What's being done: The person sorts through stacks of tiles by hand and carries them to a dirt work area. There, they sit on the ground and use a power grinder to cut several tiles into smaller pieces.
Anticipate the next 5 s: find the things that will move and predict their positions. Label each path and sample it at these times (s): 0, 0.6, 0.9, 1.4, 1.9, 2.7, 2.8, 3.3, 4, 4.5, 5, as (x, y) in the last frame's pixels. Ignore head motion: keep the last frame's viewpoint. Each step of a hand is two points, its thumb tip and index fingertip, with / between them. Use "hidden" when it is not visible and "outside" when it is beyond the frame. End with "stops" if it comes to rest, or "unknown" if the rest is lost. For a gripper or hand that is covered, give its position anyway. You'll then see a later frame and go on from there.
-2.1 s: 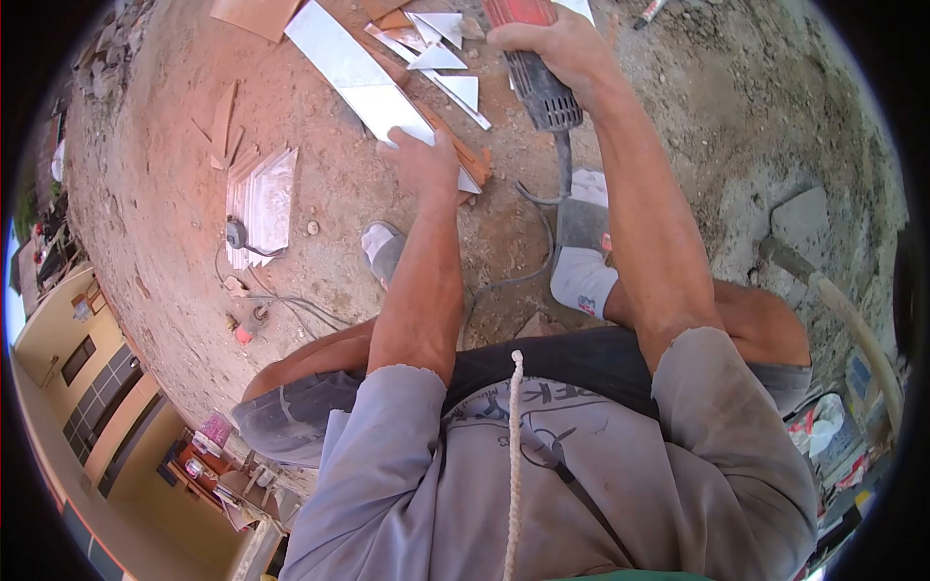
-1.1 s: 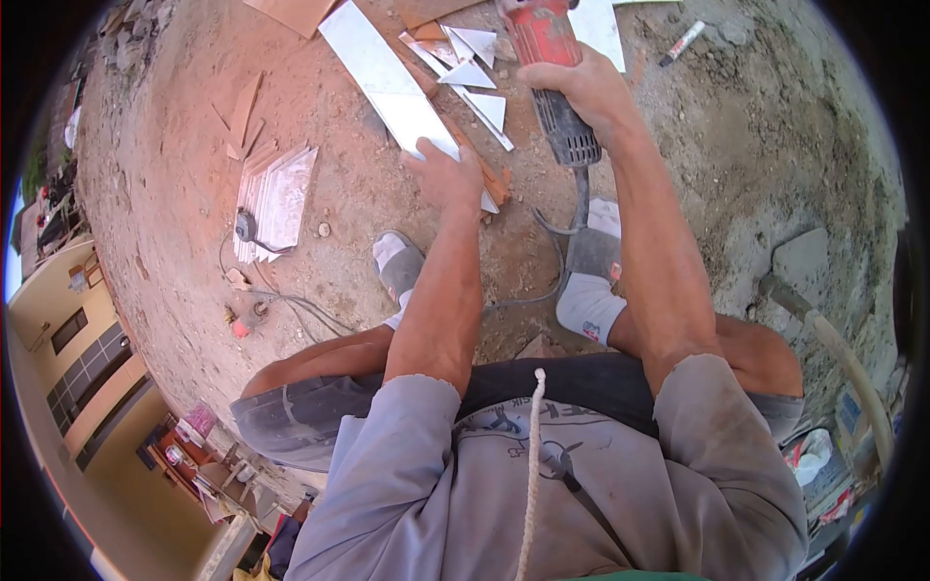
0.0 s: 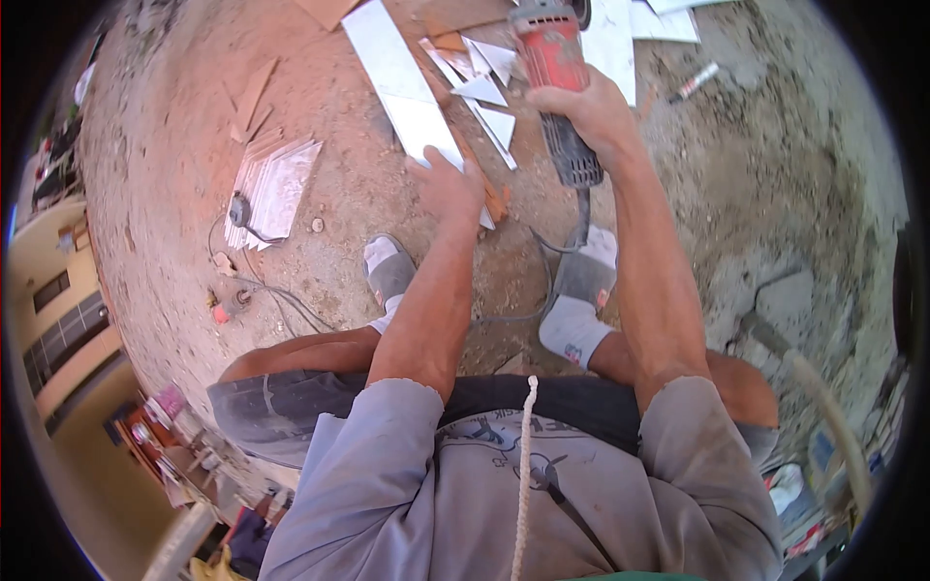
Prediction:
red angle grinder: (559, 76) (465, 122) (471, 135) (462, 135) (462, 139) (464, 141) (464, 141) (465, 142) (458, 136) (448, 131) (434, 128)
right hand: (532, 97)/(547, 87) (485, 157)/(489, 124) (492, 166)/(498, 137) (486, 166)/(493, 141) (487, 170)/(494, 147) (489, 172)/(496, 150) (490, 172)/(496, 150) (489, 172)/(496, 150) (481, 167)/(488, 143) (467, 161)/(477, 138) (454, 156)/(464, 132)

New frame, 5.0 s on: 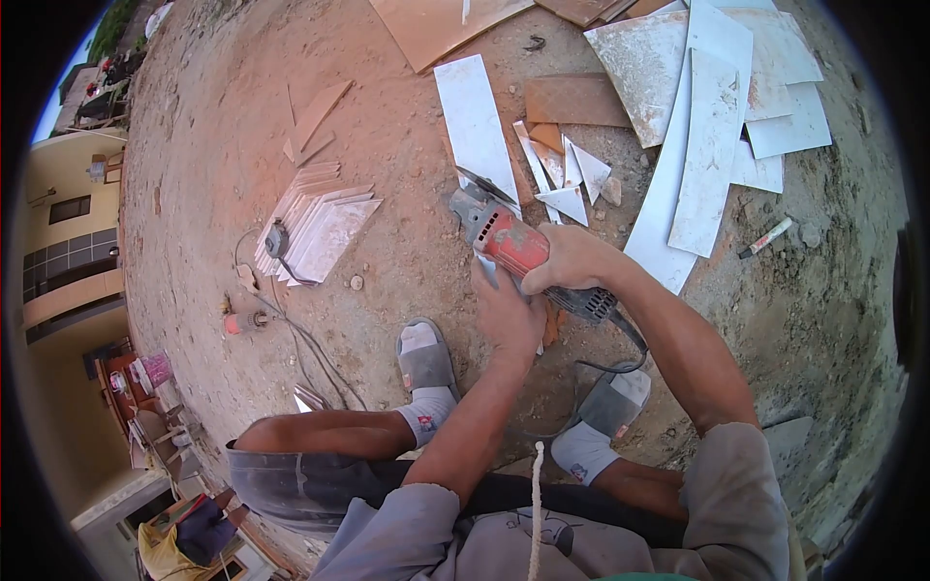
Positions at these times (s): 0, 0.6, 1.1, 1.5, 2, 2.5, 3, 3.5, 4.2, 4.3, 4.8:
red angle grinder: (516, 245) (494, 233) (494, 190) (633, 273) (645, 354) (605, 270) (607, 248) (612, 244) (535, 242) (529, 240) (523, 247)
short angled white tile piece: (485, 263) (485, 263) (485, 263) (498, 264) (441, 280) (422, 259) stops
long white tile strip: (481, 155) (481, 155) (481, 155) (481, 155) (481, 155) (481, 155) (496, 201) (505, 197) (537, 134) (537, 134) (529, 142)
left hand: (531, 290)/(499, 265) (534, 288)/(495, 259) (537, 289)/(494, 261) (537, 287)/(494, 262) (470, 291)/(426, 265) (465, 265)/(439, 257) (478, 220)/(476, 230) (478, 235)/(458, 239) (483, 222)/(476, 234) (484, 222)/(482, 232) (480, 224)/(485, 234)
right hand: (532, 290)/(543, 255) (508, 278)/(527, 241) (496, 245)/(506, 211) (601, 300)/(607, 270) (600, 400)/(630, 338) (571, 321)/(594, 267) (582, 294)/(605, 248) (583, 285)/(605, 251) (523, 287)/(555, 253) (520, 286)/(551, 254) (518, 292)/(548, 263)

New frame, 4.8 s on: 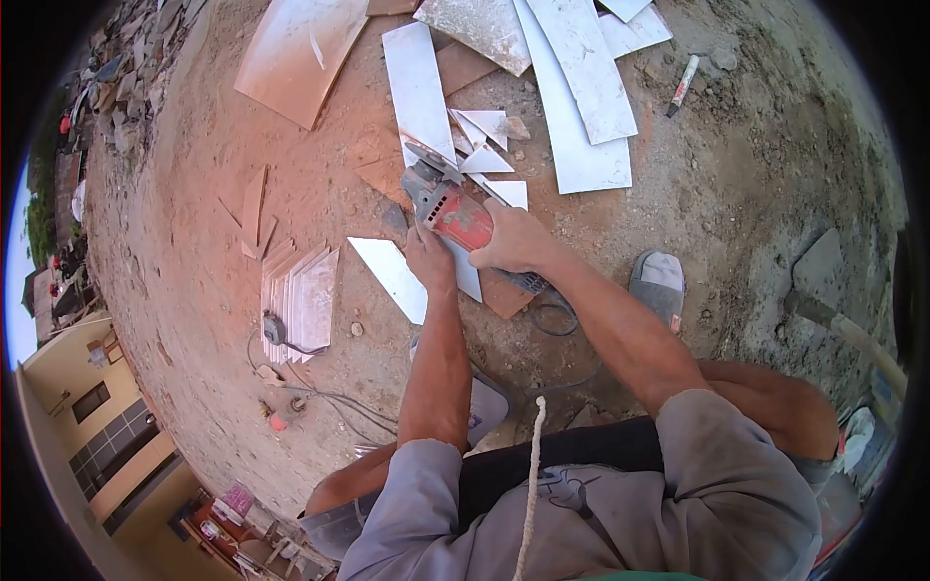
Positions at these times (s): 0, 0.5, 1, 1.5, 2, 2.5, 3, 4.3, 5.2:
red angle grinder: (461, 219) (461, 217) (464, 216) (472, 220) (484, 226) (485, 226) (483, 223) (472, 212) (465, 206)
long white tile strip: (423, 132) (423, 130) (425, 132) (426, 134) (427, 155) (427, 152) (426, 154) hidden (414, 142)
right hand: (476, 259)/(492, 222) (480, 257)/(496, 220) (481, 257)/(496, 221) (488, 261)/(502, 225) (490, 264)/(503, 224) (489, 265)/(505, 226) (488, 262)/(504, 224) (475, 253)/(490, 214) (469, 246)/(477, 205)

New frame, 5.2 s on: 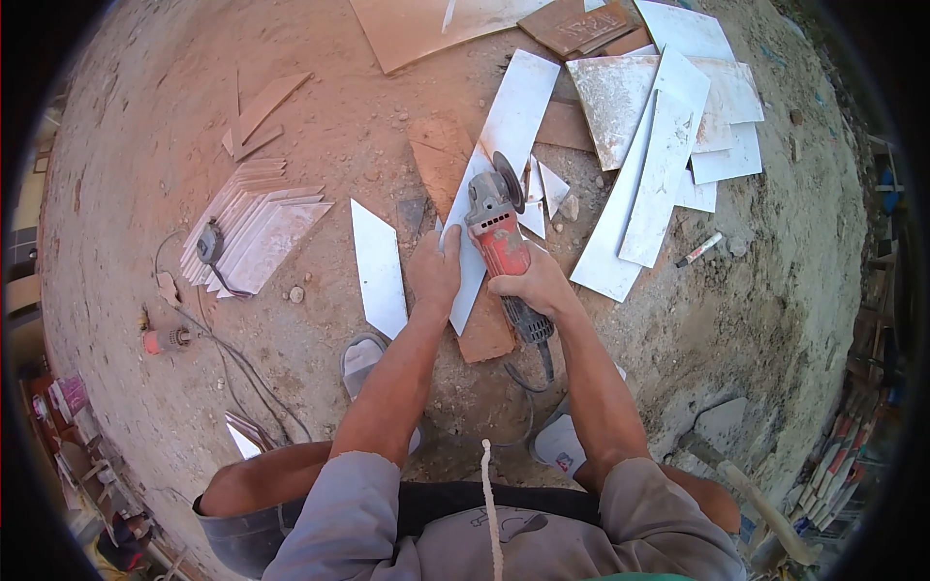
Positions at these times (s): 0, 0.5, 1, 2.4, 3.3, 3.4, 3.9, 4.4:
red angle grinder: (503, 247) (501, 243) (500, 239) (496, 224) (490, 210) (489, 209) (492, 219) (492, 211)
long white tile strip: (487, 160) (484, 158) (485, 154) (501, 140) stops
right hand: (493, 285)/(506, 251) (492, 281)/(504, 248) (492, 277)/(504, 243) (489, 264)/(501, 230) (485, 250)/(502, 223) (484, 247)/(501, 220) (493, 260)/(511, 233) (492, 252)/(507, 228)

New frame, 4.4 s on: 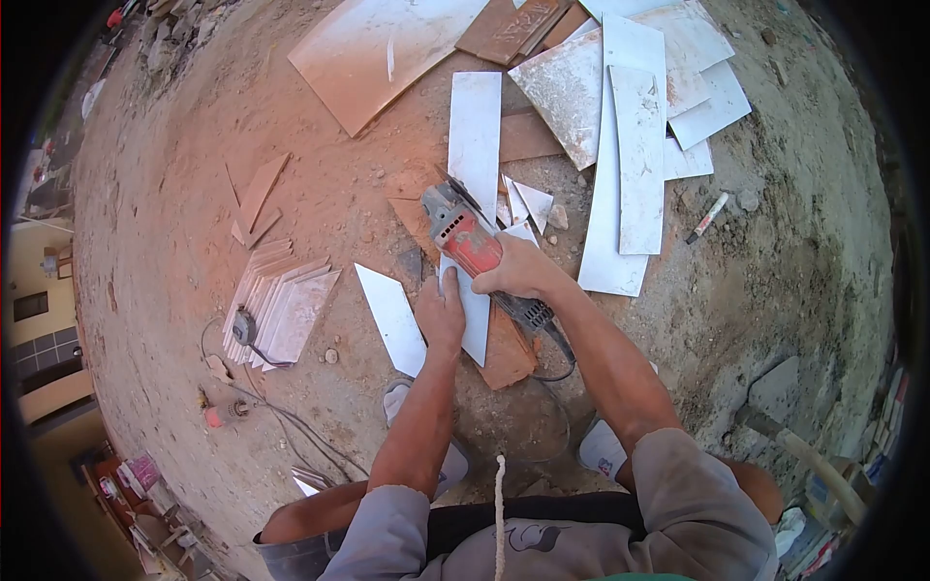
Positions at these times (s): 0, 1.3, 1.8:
red angle grinder: (474, 247) (494, 272) (571, 281)
long white tile strip: (474, 174) (470, 190) (469, 223)
left hand: (449, 271)/(449, 289) (448, 270)/(447, 287) (481, 289)/(427, 273)
right hand: (480, 288)/(496, 257) (499, 314)/(514, 280) (561, 329)/(564, 289)

